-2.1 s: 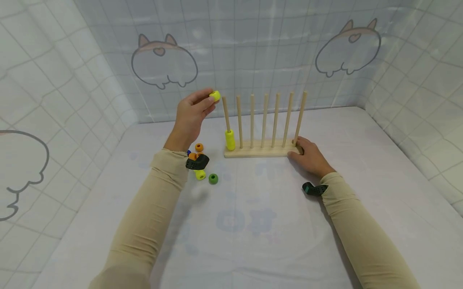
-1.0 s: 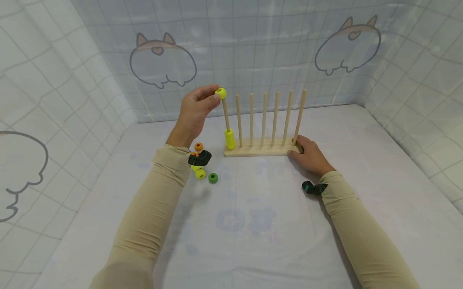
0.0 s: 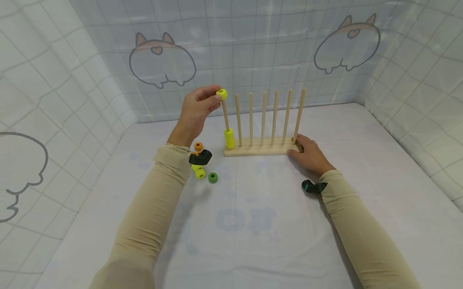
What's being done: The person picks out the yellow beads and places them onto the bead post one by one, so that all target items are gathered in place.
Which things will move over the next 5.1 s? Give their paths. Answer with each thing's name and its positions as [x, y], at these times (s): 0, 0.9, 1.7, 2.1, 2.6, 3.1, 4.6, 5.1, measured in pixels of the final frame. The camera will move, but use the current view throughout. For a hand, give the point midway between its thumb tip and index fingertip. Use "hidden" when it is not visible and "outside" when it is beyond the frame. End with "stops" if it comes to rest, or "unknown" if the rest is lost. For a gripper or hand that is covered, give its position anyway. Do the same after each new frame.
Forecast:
yellow bead: [222, 95] [228, 129] stops
yellow bead: [200, 173] [200, 173] [200, 173] [200, 173] [200, 173] [200, 173] [198, 167] [198, 154]
left hand: [214, 91] [206, 93] [193, 132] [184, 144] [185, 157] [190, 169] [189, 167] [189, 154]

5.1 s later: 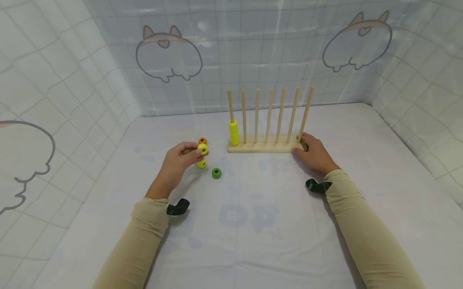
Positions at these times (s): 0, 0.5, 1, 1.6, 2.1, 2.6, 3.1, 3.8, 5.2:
yellow bead: [203, 149] [204, 140] [203, 128] [204, 117] [208, 111] [211, 109] [215, 107] [218, 93] [227, 89]
left hand: [193, 149] [196, 139] [194, 126] [194, 114] [199, 107] [204, 105] [209, 104] [214, 90] [222, 85]

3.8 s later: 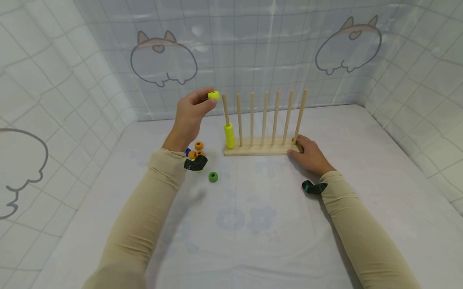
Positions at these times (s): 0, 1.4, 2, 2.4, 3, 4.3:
yellow bead: [213, 96] [222, 92] [223, 93] [224, 96] [228, 123] [228, 123]
left hand: [209, 94] [218, 89] [219, 91] [218, 92] [208, 99] [177, 148]

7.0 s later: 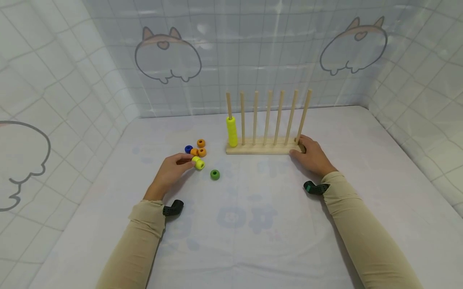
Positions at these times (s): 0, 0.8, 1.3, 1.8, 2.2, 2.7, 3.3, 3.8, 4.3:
yellow bead: [195, 161] [196, 160] [195, 160] [195, 161] [195, 160] [194, 159] [190, 151] [191, 149] [200, 143]
left hand: [186, 161] [187, 161] [186, 161] [187, 162] [187, 162] [187, 159] [182, 152] [184, 150] [192, 143]

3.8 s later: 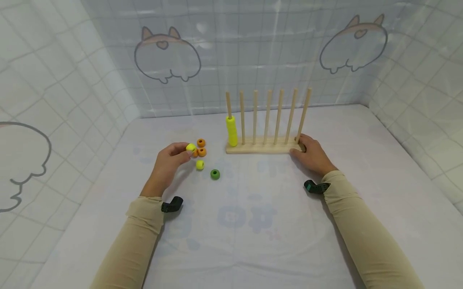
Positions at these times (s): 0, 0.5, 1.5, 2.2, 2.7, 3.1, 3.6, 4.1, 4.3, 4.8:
yellow bead: [191, 149] [199, 142] [209, 130] [212, 117] [213, 109] [215, 102] [216, 93] [220, 90] [222, 90] [225, 90]
left hand: [183, 149] [192, 143] [204, 129] [209, 115] [208, 107] [211, 101] [211, 92] [215, 89] [217, 88] [220, 88]

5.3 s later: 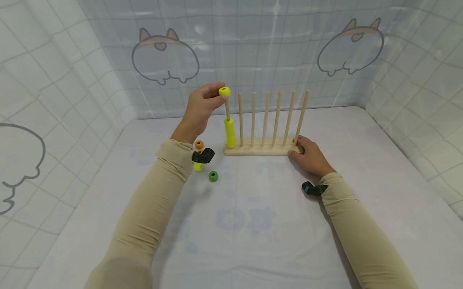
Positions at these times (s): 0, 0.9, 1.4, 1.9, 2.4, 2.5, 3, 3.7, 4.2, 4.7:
yellow bead: [225, 92] [226, 96] [229, 116] stops
left hand: [220, 90] [220, 92] [210, 103] [200, 131] [195, 145] [193, 148] [189, 155] [194, 166] stops

